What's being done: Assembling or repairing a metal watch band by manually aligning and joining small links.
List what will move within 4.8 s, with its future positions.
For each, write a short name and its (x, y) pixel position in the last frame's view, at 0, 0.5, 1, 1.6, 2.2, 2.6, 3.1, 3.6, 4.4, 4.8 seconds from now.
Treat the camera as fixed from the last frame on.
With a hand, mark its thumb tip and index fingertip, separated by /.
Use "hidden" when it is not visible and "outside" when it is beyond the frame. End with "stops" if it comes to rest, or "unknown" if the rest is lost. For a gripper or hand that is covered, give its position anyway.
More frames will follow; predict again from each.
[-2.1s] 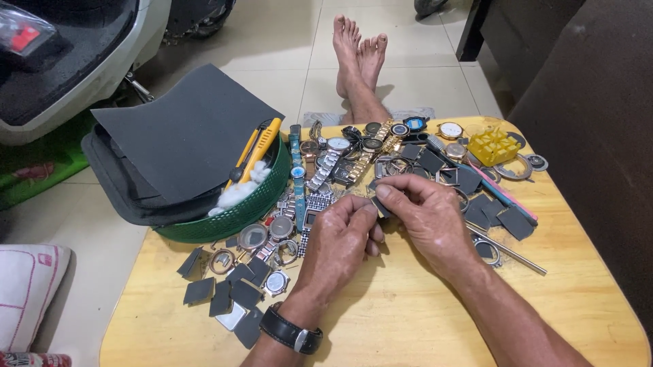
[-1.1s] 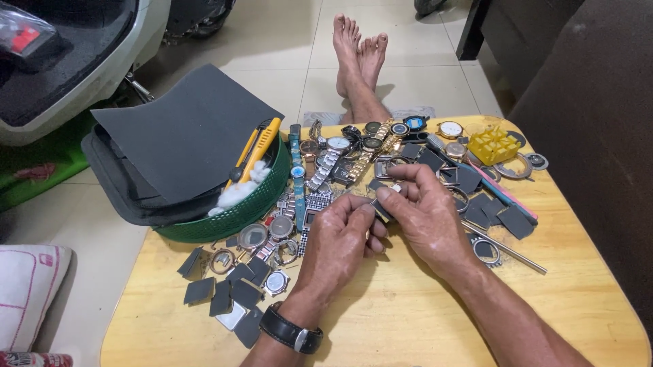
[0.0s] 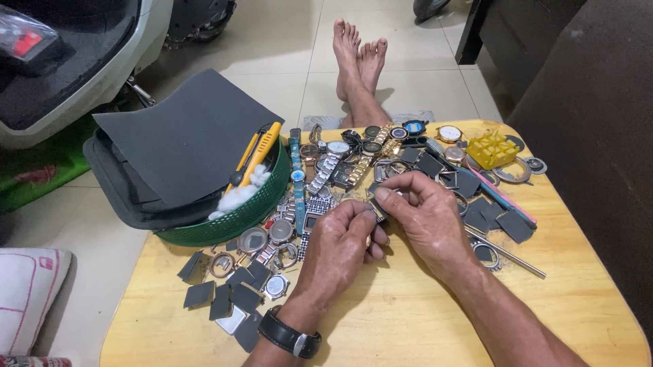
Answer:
right hand: (374, 196)/(377, 186) (382, 198)/(383, 174) (386, 189)/(387, 181) (381, 194)/(387, 182) (385, 189)/(387, 184) (380, 197)/(390, 172) (392, 188)/(394, 179) (387, 192)/(390, 179) (371, 198)/(379, 181) (367, 198)/(369, 190)

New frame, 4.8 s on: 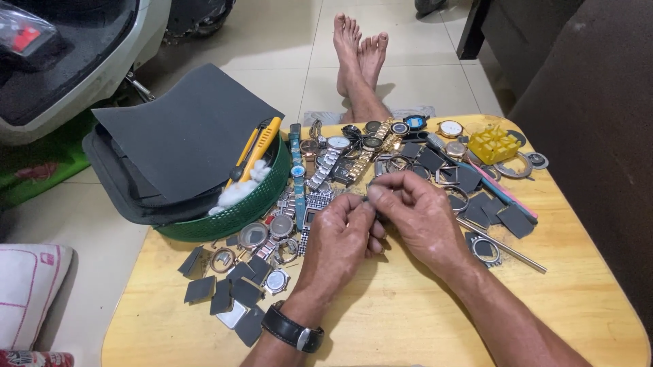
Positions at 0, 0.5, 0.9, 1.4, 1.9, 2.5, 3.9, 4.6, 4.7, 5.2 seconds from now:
left hand: (366, 205)/(377, 215) (380, 220)/(389, 219) (371, 213)/(383, 218) (371, 214)/(382, 222) (372, 215)/(384, 222) (367, 211)/(381, 221) (363, 209)/(379, 218) (363, 207)/(379, 215) (367, 208)/(380, 218) (367, 211)/(381, 221)
right hand: (366, 194)/(368, 186) (387, 191)/(385, 176) (379, 198)/(379, 182) (378, 190)/(390, 166) (385, 187)/(392, 171) (371, 196)/(383, 174) (367, 199)/(381, 173) (372, 197)/(385, 172) (381, 188)/(392, 173) (371, 194)/(385, 171)

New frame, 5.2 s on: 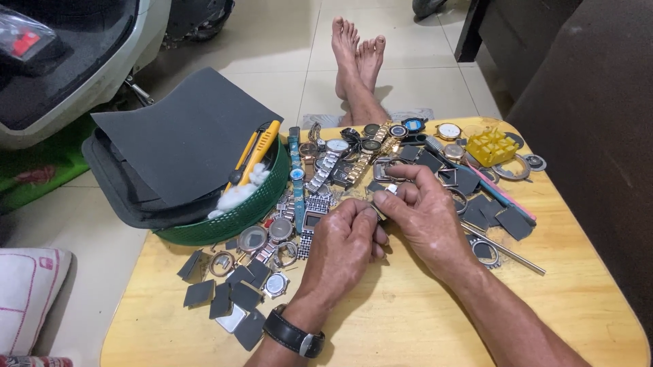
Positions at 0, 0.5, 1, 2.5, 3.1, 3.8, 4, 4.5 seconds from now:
right hand: (372, 196)/(386, 173) (367, 200)/(365, 191) (388, 189)/(391, 182) (376, 194)/(384, 176) (373, 192)/(377, 184) (380, 203)/(381, 177) (381, 198)/(385, 177) (381, 198)/(376, 189)

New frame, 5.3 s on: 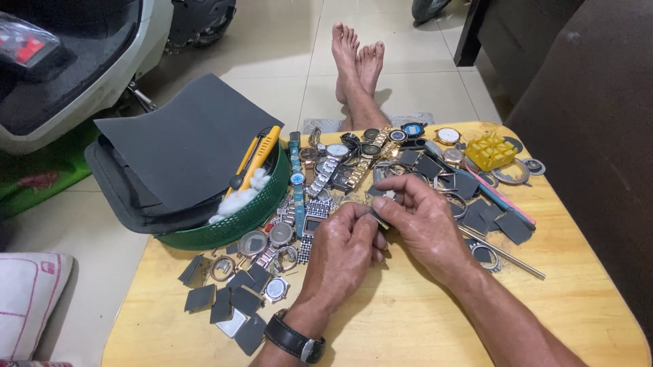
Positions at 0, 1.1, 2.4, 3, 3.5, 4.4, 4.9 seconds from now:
right hand: (379, 206)/(375, 184) (376, 200)/(372, 192) (377, 208)/(374, 191) (374, 208)/(377, 190) (377, 199)/(382, 187) (387, 192)/(387, 187) (376, 208)/(369, 191)

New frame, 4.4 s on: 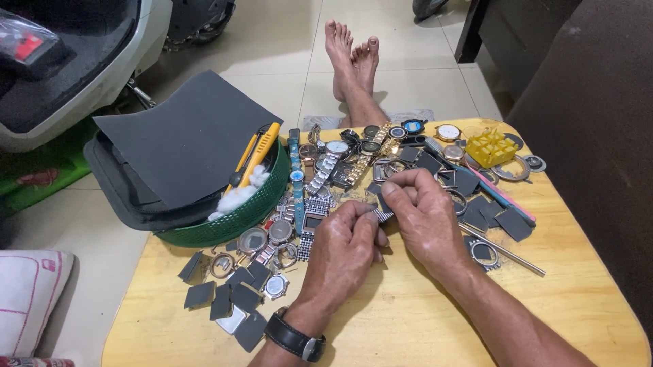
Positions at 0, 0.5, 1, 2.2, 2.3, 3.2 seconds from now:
small folded dark sandpaper piece: (386, 203) (378, 213) stops
right hand: (388, 190)/(387, 185) (376, 206)/(369, 189) (380, 206)/(382, 184) (376, 202)/(378, 183) (375, 206)/(379, 183) (374, 204)/(367, 196)

